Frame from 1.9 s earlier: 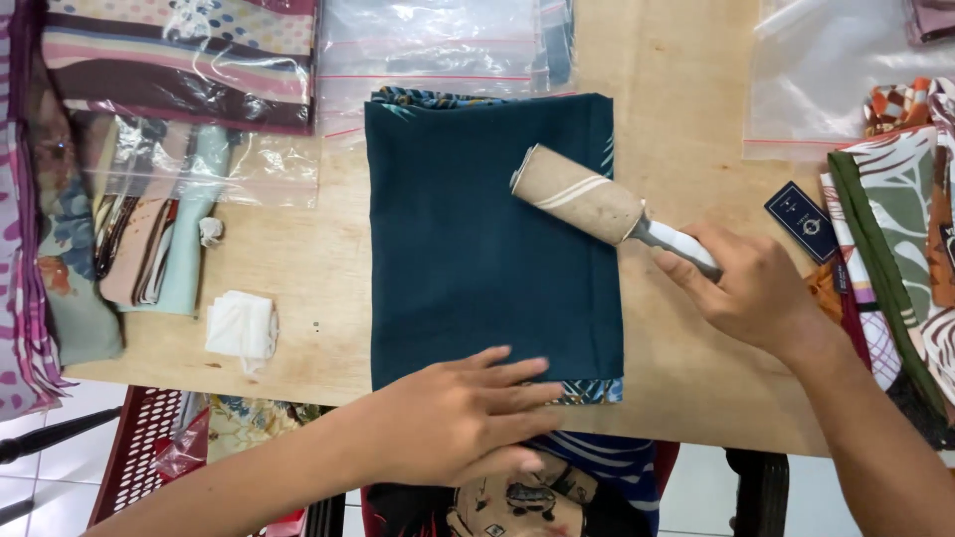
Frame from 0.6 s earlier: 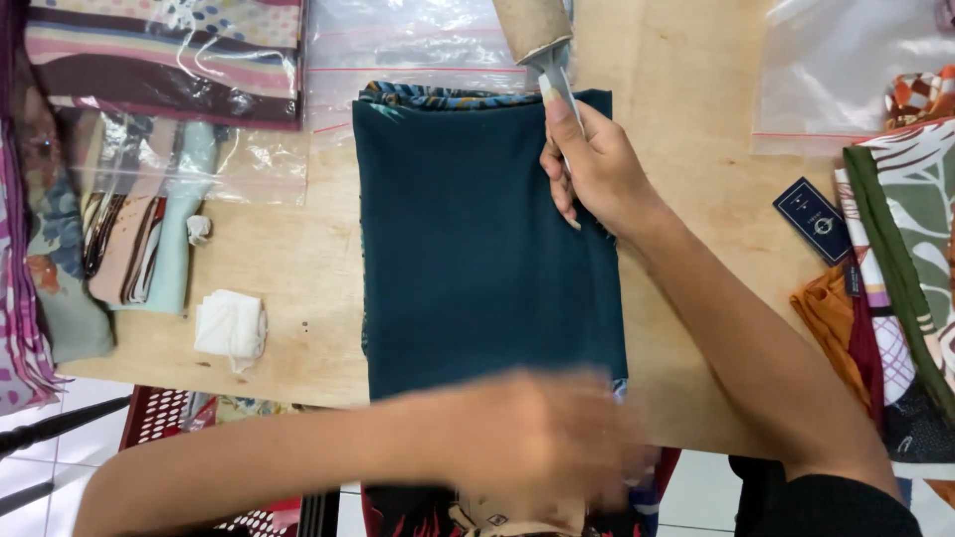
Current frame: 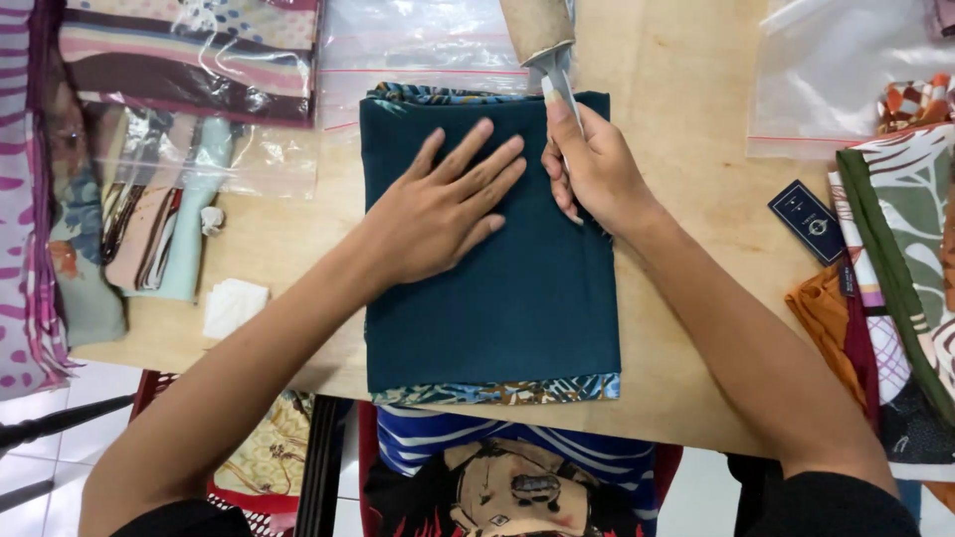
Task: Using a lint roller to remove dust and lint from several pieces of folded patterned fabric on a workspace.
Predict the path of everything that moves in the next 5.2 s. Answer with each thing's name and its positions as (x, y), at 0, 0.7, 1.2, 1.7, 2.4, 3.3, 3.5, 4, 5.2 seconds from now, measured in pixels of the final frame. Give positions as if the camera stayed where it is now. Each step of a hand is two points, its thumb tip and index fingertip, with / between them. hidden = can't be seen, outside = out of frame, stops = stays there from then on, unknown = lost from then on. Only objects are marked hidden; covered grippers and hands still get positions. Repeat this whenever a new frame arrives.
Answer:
lint roller with white and grey handle: (543, 48) (597, 50) (670, 21) (740, 113) (685, 281) (712, 293) (627, 335) (668, 293) (693, 273)
folded dark teal fabric: (491, 245) (493, 247) (494, 246) (545, 237) (541, 231) stops
left hand: (495, 209)/(512, 146) (455, 129)/(425, 98) (470, 95)/(459, 78) (555, 125)/(573, 101) (541, 325)/(541, 184) (542, 328)/(543, 186) (541, 331)/(542, 187) (549, 338)/(576, 223) (556, 247)/(581, 189)
right hand: (551, 97)/(558, 144) (582, 119)/(591, 155) (603, 133)/(639, 133) (751, 189)/(762, 240) (694, 369)/(709, 385) (724, 386)/(747, 401) (672, 415)/(698, 421) (721, 366)/(738, 339) (784, 227)/(777, 229)

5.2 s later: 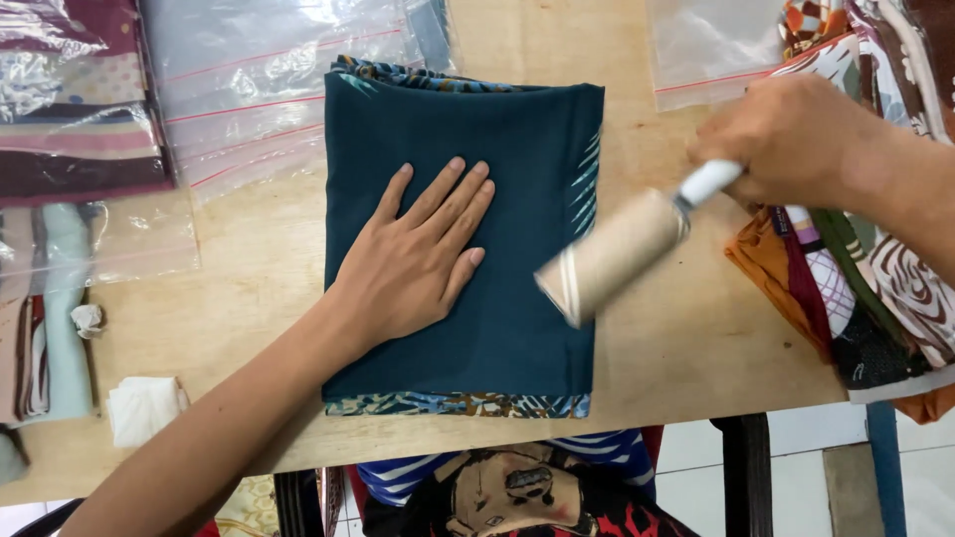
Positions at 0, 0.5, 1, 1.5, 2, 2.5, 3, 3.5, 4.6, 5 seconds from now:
lint roller with white and grey handle: (639, 236) (671, 274) (615, 258) (614, 299) (687, 219) (606, 275) (650, 224) (690, 171) outside outside
left hand: (483, 252)/(495, 183) (486, 251)/(496, 183) (486, 250)/(495, 181) (482, 244)/(495, 178) (486, 246)/(497, 176) (486, 243)/(498, 174) (485, 245)/(498, 175) (490, 246)/(502, 176) (685, 503)/(721, 489) (735, 469)/(704, 446)
right hand: (717, 170)/(712, 174) (730, 155)/(715, 180) (680, 196)/(696, 191) (689, 347)/(700, 330) (709, 308)/(729, 320) (658, 346)/(687, 345) (678, 313)/(706, 318) (710, 253)/(726, 257) (571, 36)/(570, 93) (570, 38)/(566, 94)

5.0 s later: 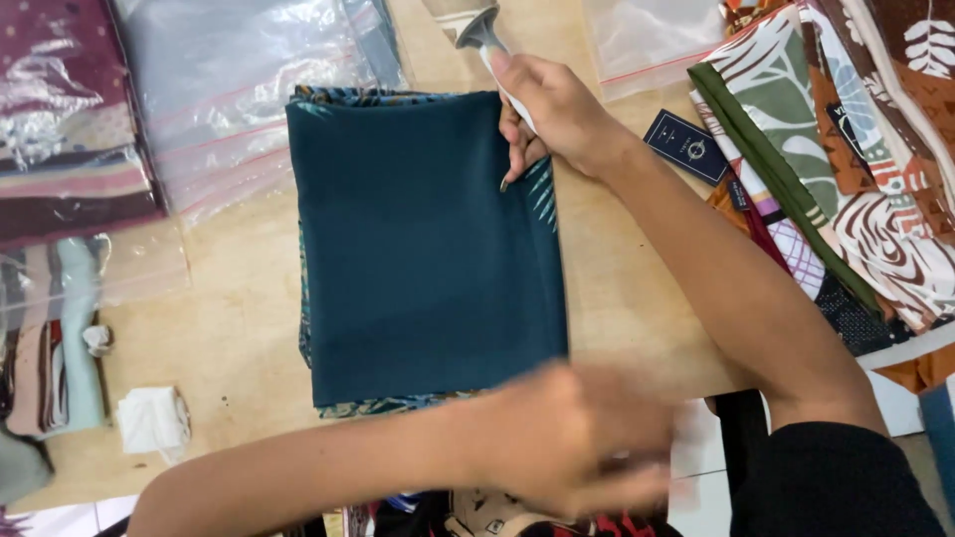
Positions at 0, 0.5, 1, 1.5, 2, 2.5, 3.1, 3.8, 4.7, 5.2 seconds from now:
lint roller with white and grey handle: (469, 21) (465, 26) (440, 90) (454, 160) (433, 210) (388, 176) (367, 80) (376, 143) (416, 88) (423, 132)
left hand: (659, 450)/(639, 431) (498, 364)/(485, 270) (403, 287)/(328, 205) (437, 324)/(411, 234) (421, 331)/(374, 246) (423, 338)/(377, 250) (419, 340)/(377, 252) (368, 263)/(291, 203) (413, 302)/(324, 210) (413, 303)/(324, 211)
right hand: (492, 57)/(504, 107) (488, 63)/(503, 110) (492, 129)/(507, 154) (507, 204)/(544, 217) (495, 239)/(521, 227) (448, 193)/(487, 172) (427, 126)/(466, 101) (433, 169)/(463, 142) (482, 119)/(521, 92) (487, 148)/(533, 124)

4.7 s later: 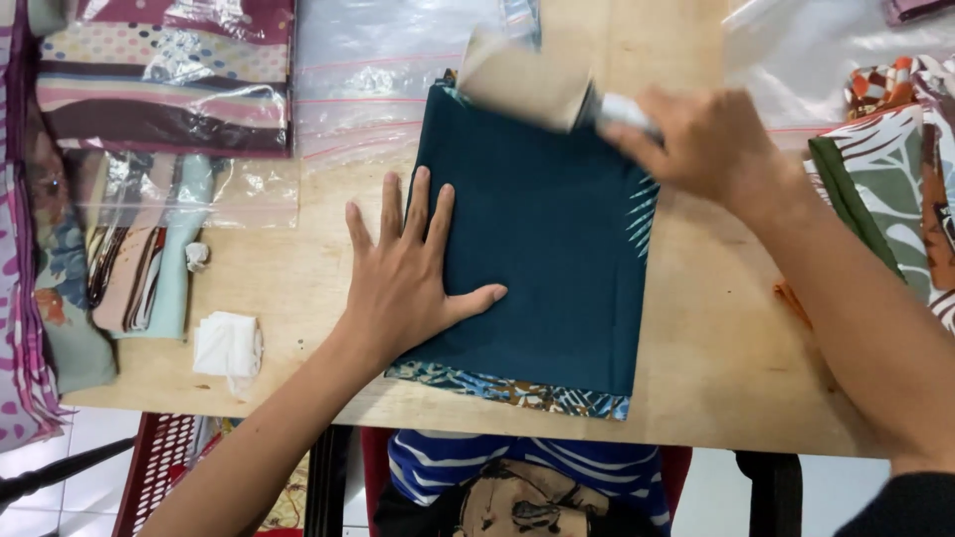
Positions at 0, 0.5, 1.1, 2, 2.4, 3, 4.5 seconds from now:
lint roller with white and grey handle: (552, 94) (547, 135) (604, 176) (600, 203) (635, 107) (666, 178) (698, 150)
left hand: (502, 290)/(448, 183) (501, 290)/(448, 183) (515, 224)/(479, 131) (527, 283)/(488, 136) (527, 281)/(487, 136) (544, 271)/(491, 133) (533, 106)/(545, 97)
right hand: (607, 136)/(648, 121) (606, 163)/(654, 152) (665, 215)/(695, 211) (663, 230)/(715, 225) (677, 157)/(738, 160) (734, 227)/(781, 223) (749, 200)/(793, 194)

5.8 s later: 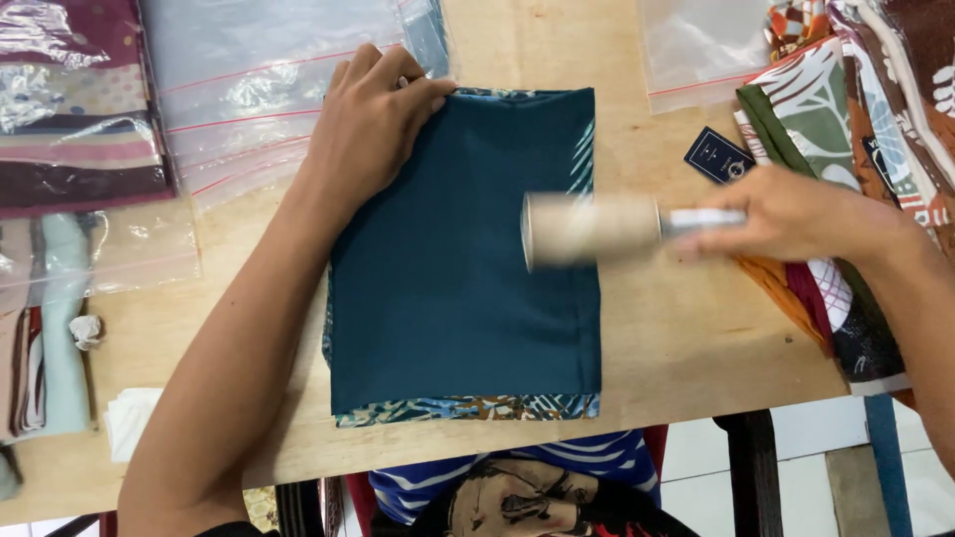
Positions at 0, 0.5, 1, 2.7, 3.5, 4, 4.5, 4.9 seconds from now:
lint roller with white and grey handle: (624, 227) (608, 279) (598, 315) (611, 366) (631, 411) (705, 309) (639, 316) (576, 376)
right hand: (691, 250)/(696, 255) (676, 307)/(697, 318) (661, 349)/(680, 359) (681, 406)/(692, 411) (682, 425)/(741, 428) (752, 360)/(796, 413) (690, 377)/(716, 407) (642, 410)/(668, 408)

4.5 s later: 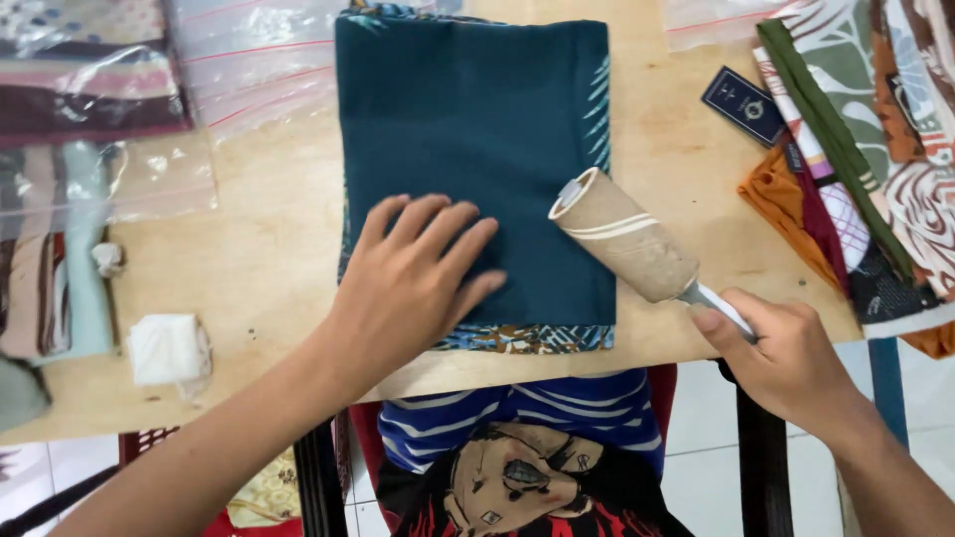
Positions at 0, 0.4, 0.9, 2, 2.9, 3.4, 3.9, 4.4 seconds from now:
lint roller with white and grey handle: (651, 258) (586, 318) (565, 325) (601, 310) (651, 266) (643, 253) (609, 66) (518, 72)
left hand: (505, 275)/(490, 228) (479, 331)/(441, 203) (388, 336)/(386, 211) (398, 341)/(383, 182) (535, 346)/(501, 184) (539, 346)/(503, 183) (591, 379)/(565, 227) (563, 417)/(561, 320)
right hand: (700, 314)/(725, 347) (652, 349)/(678, 348) (643, 347)/(671, 343) (664, 359)/(683, 357) (760, 200)/(740, 216) (739, 193)/(737, 201) (626, 139)/(679, 161) (546, 143)/(629, 160)

